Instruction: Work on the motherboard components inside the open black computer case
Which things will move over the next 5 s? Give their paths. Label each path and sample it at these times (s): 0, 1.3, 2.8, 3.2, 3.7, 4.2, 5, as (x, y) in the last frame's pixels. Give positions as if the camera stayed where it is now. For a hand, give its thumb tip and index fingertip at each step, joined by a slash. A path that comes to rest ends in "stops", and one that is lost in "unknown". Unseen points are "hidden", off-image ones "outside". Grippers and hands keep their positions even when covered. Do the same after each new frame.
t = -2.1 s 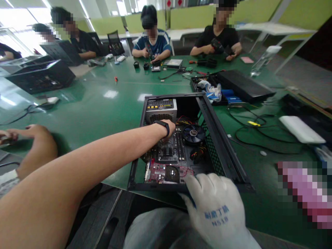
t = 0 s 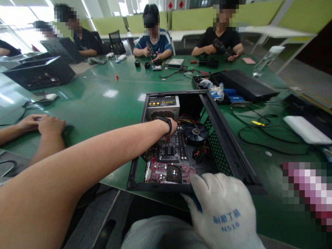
open black computer case: (186, 140) (176, 86) (182, 134) stops
left hand: (166, 143)/(169, 135) (161, 109)/(160, 107) (165, 139)/(167, 129) (164, 140)/(167, 129) stops
right hand: (190, 191)/(193, 186) (179, 94)/(184, 87) (187, 181)/(192, 176) (189, 184)/(194, 179) (176, 182)/(180, 170) (179, 176)/(180, 170) (176, 183)/(177, 169)

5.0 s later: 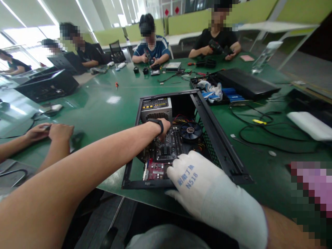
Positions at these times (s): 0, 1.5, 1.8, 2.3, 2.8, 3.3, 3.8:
open black computer case: (178, 138) (178, 136) (178, 135) (177, 136) (176, 136) (175, 127) (171, 86)
left hand: (161, 144)/(164, 134) (162, 144)/(165, 133) (161, 144)/(164, 132) (161, 144)/(165, 132) (161, 144)/(165, 135) (174, 117)/(171, 115) (158, 98)/(155, 95)
right hand: (171, 188)/(172, 174) (171, 189)/(170, 172) (169, 188)/(171, 172) (172, 189)/(179, 180) (173, 189)/(182, 180) (177, 165)/(187, 160) (170, 100)/(176, 93)

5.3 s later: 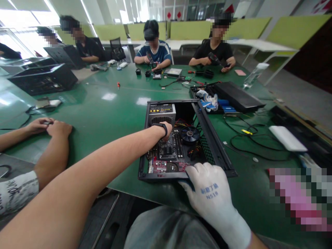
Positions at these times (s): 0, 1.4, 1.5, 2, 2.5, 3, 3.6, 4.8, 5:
open black computer case: (181, 140) (181, 141) (181, 140) (181, 141) (181, 141) (180, 116) (176, 99) (181, 144) (181, 143)
small metal screw: hidden hidden hidden hidden hidden (171, 108) (154, 116) hidden hidden
left hand: (165, 143)/(165, 134) (164, 144)/(167, 135) (164, 144)/(167, 135) (164, 145)/(167, 136) (170, 144)/(170, 135) (172, 111)/(168, 106) (154, 122)/(152, 116) (164, 146)/(167, 138) (164, 146)/(167, 137)
right hand: (185, 181)/(189, 176) (186, 181)/(190, 177) (185, 181)/(190, 177) (185, 180)/(190, 177) (181, 181)/(190, 177) (177, 131)/(185, 125) (177, 108)/(180, 101) (183, 185)/(188, 181) (183, 185)/(187, 182)

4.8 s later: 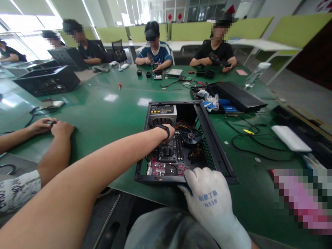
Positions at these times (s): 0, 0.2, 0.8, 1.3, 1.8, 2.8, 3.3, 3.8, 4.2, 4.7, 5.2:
open black computer case: (181, 143) (181, 142) (181, 142) (181, 143) (181, 144) (181, 143) (180, 143) (178, 134) (176, 107) (176, 102) (181, 129)
small metal screw: hidden hidden hidden hidden hidden hidden hidden (177, 121) (167, 107) (156, 111) hidden
left hand: (164, 146)/(167, 137) (164, 145)/(167, 136) (165, 146)/(167, 136) (164, 146)/(167, 136) (165, 145)/(167, 137) (164, 146)/(168, 136) (166, 146)/(167, 137) (176, 125)/(174, 121) (168, 112)/(166, 110) (156, 116)/(155, 112) (171, 129)/(169, 123)
right hand: (183, 184)/(188, 180) (183, 185)/(187, 181) (184, 183)/(188, 181) (184, 183)/(188, 180) (184, 183)/(187, 179) (183, 183)/(188, 181) (179, 185)/(189, 181) (177, 162)/(186, 157) (174, 115)/(182, 110) (175, 112)/(179, 106) (178, 155)/(186, 149)

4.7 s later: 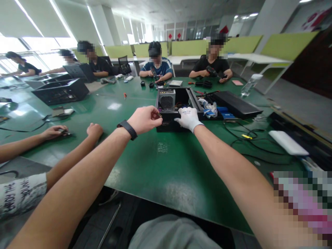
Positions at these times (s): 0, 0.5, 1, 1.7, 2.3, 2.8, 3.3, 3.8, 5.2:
open black computer case: (177, 109) (182, 132) (184, 146) (184, 145) (184, 147) (184, 146) (184, 146) (183, 146) (182, 124)
small metal screw: (160, 116) hidden hidden hidden hidden hidden hidden hidden (175, 115)
left hand: (160, 120)/(159, 117) (173, 132)/(172, 128) (169, 150)/(171, 143) (168, 150)/(171, 141) (167, 149)/(170, 141) (168, 150)/(171, 141) (168, 150)/(171, 141) (167, 150)/(171, 142) (174, 119)/(171, 116)
right hand: (176, 118)/(180, 113) (180, 156)/(187, 151) (185, 185)/(191, 181) (186, 185)/(191, 183) (187, 184)/(191, 182) (185, 185)/(191, 182) (185, 187)/(192, 183) (185, 187)/(192, 183) (179, 138)/(187, 134)

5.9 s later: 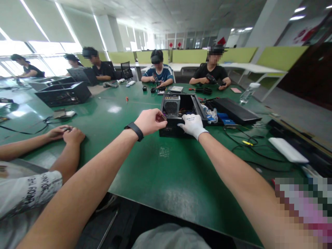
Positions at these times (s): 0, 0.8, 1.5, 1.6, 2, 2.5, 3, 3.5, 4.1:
open black computer case: (181, 115) (189, 154) (189, 154) (189, 154) (189, 154) (189, 154) (189, 153) (181, 119) (178, 109)
small metal screw: (164, 118) hidden hidden hidden hidden hidden hidden (171, 115) (159, 126)
left hand: (165, 123)/(162, 121) (173, 155)/(174, 147) (171, 156)/(174, 147) (171, 157)/(174, 148) (171, 156)/(174, 147) (171, 157)/(174, 148) (181, 151)/(179, 144) (171, 118)/(169, 116) (161, 130)/(159, 126)
right hand: (180, 125)/(185, 120) (190, 198)/(198, 195) (191, 196)/(198, 195) (191, 196)/(198, 194) (191, 196)/(197, 195) (191, 195)/(197, 194) (190, 191)/(197, 190) (179, 128)/(184, 124) (178, 115)/(181, 111)

